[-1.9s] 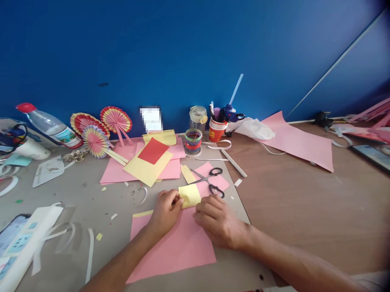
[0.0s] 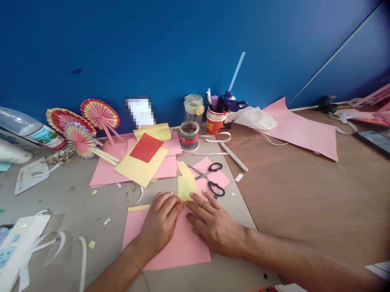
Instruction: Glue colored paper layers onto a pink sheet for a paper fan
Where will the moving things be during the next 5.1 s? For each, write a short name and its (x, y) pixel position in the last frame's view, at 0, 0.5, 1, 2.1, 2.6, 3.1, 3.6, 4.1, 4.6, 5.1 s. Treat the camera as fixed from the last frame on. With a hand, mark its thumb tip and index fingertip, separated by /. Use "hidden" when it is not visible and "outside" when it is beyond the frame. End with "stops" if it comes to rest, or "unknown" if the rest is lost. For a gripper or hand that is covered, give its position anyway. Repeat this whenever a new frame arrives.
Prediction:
small yellow paper piece: (187, 188) (181, 194) (175, 198) stops
left hand: (174, 210)/(186, 203) (169, 221)/(179, 213) (167, 226)/(173, 215) (167, 234)/(175, 224) (166, 237)/(176, 228) (168, 239)/(176, 230) (174, 234)/(175, 227) (174, 234)/(170, 230) (172, 232)/(170, 229) (171, 227)/(172, 226)
right hand: (196, 224)/(188, 218) (197, 229)/(189, 225) (191, 233)/(184, 222) (194, 238)/(181, 228) (194, 238)/(180, 225) (191, 238)/(179, 225) (192, 236)/(181, 225) (192, 232)/(190, 222) (194, 230)/(189, 225) (217, 188)/(209, 175)

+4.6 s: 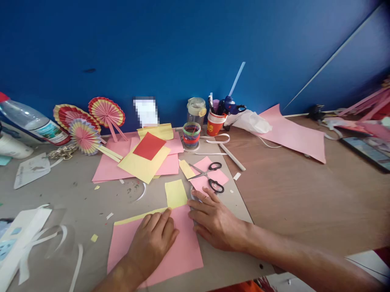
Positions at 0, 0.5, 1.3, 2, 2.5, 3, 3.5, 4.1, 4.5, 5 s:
black-handled scissors: (207, 175) (210, 176) (213, 178) (234, 187) (229, 183) (223, 179) (218, 176) (208, 177) (211, 178) (211, 178)
white utility knife: (232, 157) (232, 157) (232, 157) (232, 157) (232, 157) (232, 157) (232, 157) (232, 157) (227, 152) (204, 195)
left hand: (175, 225)/(173, 222) (174, 220)/(175, 219) (170, 213)/(176, 213) (173, 215)/(179, 212) (164, 203)/(167, 187) (165, 203)/(173, 193) stops
right hand: (196, 223)/(192, 218) (218, 185)/(210, 172) (223, 187)/(213, 180) (239, 192)/(220, 178) unknown

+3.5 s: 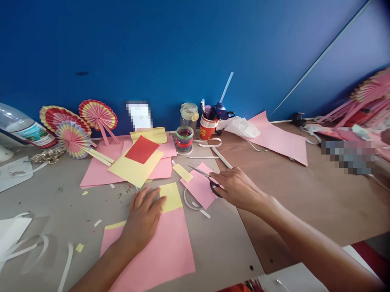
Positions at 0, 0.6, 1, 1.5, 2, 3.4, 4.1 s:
small yellow paper piece: (171, 197) (170, 197) (170, 197) (170, 198) (172, 197) (171, 200) (173, 208)
black-handled scissors: (209, 179) (200, 180) (205, 171) stops
white utility knife: (222, 158) (222, 158) (218, 156) (192, 200) (199, 217) (202, 194) (203, 206)
left hand: (156, 208)/(166, 199) (156, 208)/(165, 199) (156, 208)/(165, 199) (156, 209)/(165, 200) (158, 210)/(168, 202) (163, 196)/(167, 184) (162, 196)/(166, 200)
right hand: (216, 186)/(212, 180) (212, 185)/(211, 184) (223, 160)/(223, 158) (202, 197)/(202, 204) (204, 223)/(206, 226) (205, 205)/(199, 206) (213, 213)/(205, 220)

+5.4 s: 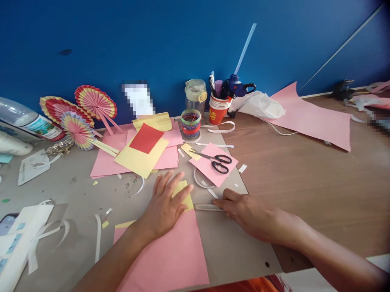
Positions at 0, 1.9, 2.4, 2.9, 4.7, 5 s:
small yellow paper piece: (183, 193) (184, 202) (187, 205) stops
white utility knife: hidden hidden (212, 205) (216, 207) (213, 211) (213, 212)
left hand: (182, 200)/(189, 187) (176, 190)/(184, 189) (178, 193)/(185, 197) (180, 194)/(186, 197) stops

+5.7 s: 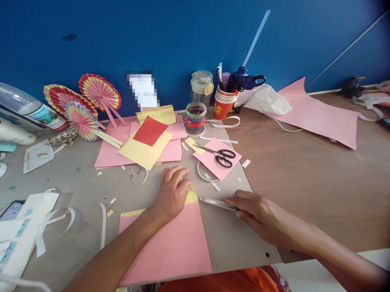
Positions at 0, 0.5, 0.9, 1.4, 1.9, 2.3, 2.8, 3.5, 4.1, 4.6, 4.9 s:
small yellow paper piece: (191, 196) (191, 198) (191, 199) (191, 199) (188, 195) (190, 191) (190, 192) (191, 192) (190, 197) (189, 199) (192, 204)
white utility knife: (216, 204) (217, 203) (217, 208) (215, 206) (213, 205) (215, 206) (215, 208) (224, 219) (222, 200) stops
left hand: (184, 185)/(190, 187) (183, 187)/(188, 190) (183, 189)/(188, 191) (182, 191)/(187, 195) (186, 196)/(189, 171) (186, 194)/(191, 175) (186, 194)/(191, 175) (186, 194)/(191, 176) (183, 189)/(189, 184) (181, 187)/(185, 190) (183, 192)/(189, 199)

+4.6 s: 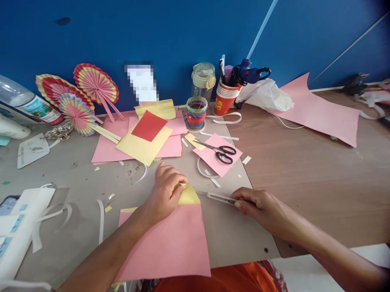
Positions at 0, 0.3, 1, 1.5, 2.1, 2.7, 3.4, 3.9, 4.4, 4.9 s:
white utility knife: (224, 199) (221, 197) (216, 209) (219, 211) (216, 210) (215, 212) (214, 214) (208, 213) stops
left hand: (180, 183)/(185, 186) (183, 189)/(189, 195) (190, 194)/(192, 189) (192, 195)/(195, 178) stops
right hand: (238, 201)/(235, 207) (231, 199)/(235, 208) (226, 209)/(227, 216) (229, 211)/(236, 222) (226, 211)/(228, 218) (226, 214)/(227, 221) (223, 214)/(226, 222) (219, 216)/(224, 224) stops

